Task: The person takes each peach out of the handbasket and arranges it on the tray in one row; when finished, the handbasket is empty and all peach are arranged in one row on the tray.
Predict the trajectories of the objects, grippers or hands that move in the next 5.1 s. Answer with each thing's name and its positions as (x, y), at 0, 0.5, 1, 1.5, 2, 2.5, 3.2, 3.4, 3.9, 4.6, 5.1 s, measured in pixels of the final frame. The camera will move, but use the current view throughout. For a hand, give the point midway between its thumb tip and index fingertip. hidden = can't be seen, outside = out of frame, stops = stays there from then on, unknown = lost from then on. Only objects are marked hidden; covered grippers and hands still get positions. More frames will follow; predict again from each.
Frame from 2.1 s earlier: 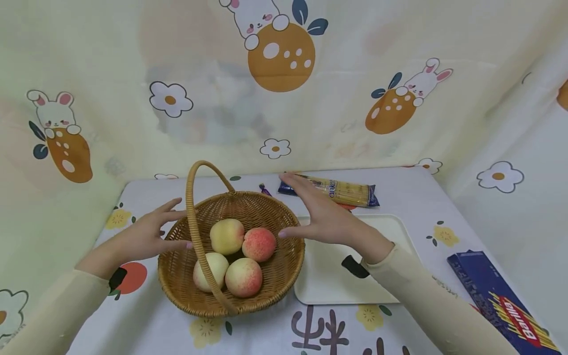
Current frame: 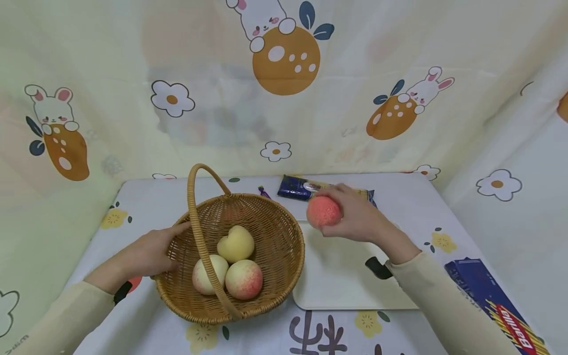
red-pink peach: (323, 212) (312, 241) (311, 247) stops
cream peach with red speckles: (243, 279) (243, 279) (243, 279) (243, 279) (243, 279) (234, 281) (295, 226) (329, 213) (345, 247) stops
wicker handbasket: (230, 256) (229, 256) (228, 257) (226, 257) (222, 257) (221, 257) stops
left hand: (198, 243) (199, 242) (198, 243) (196, 244) (193, 244) (191, 245) (186, 245) stops
right hand: (324, 213) (317, 239) (316, 247) (316, 229) (257, 258) (247, 277) (306, 223) (336, 212) (351, 242) (341, 235) (261, 230)

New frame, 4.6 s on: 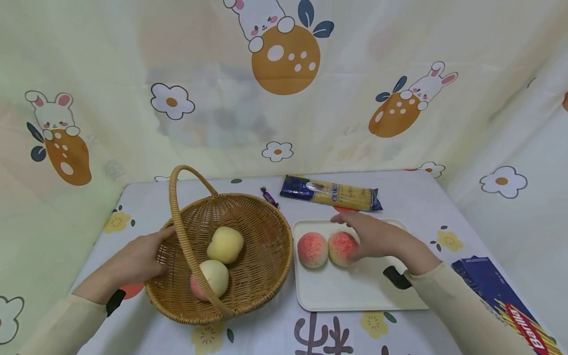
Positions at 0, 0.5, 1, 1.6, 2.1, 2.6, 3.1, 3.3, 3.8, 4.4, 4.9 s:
yellow peach with red tip: (225, 245) (225, 245) (224, 247) (230, 251) (239, 256) (247, 261) (259, 233) (300, 217) (376, 220) (377, 248) (378, 252)
right hand: (344, 235) (263, 232) (244, 248) (248, 252) (247, 255) (255, 260) (265, 232) (302, 218) (371, 217) (379, 245) (357, 228)

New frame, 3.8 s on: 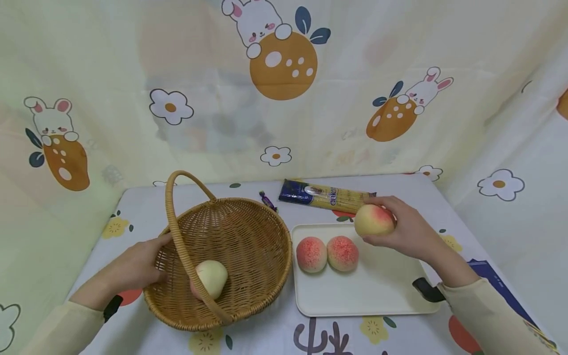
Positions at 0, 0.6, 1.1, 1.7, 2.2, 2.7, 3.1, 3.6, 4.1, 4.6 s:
yellow peach with red tip: (375, 223) (376, 251) stops
pale peach with pink blush: (209, 280) (209, 280) (209, 280) (209, 280) (210, 280) (217, 285) (225, 288) (228, 279) (312, 230) (403, 228)
right hand: (369, 220) (378, 248) (355, 231) (238, 262) (222, 286) (225, 285) (234, 283) (233, 277) (314, 229) (393, 222)

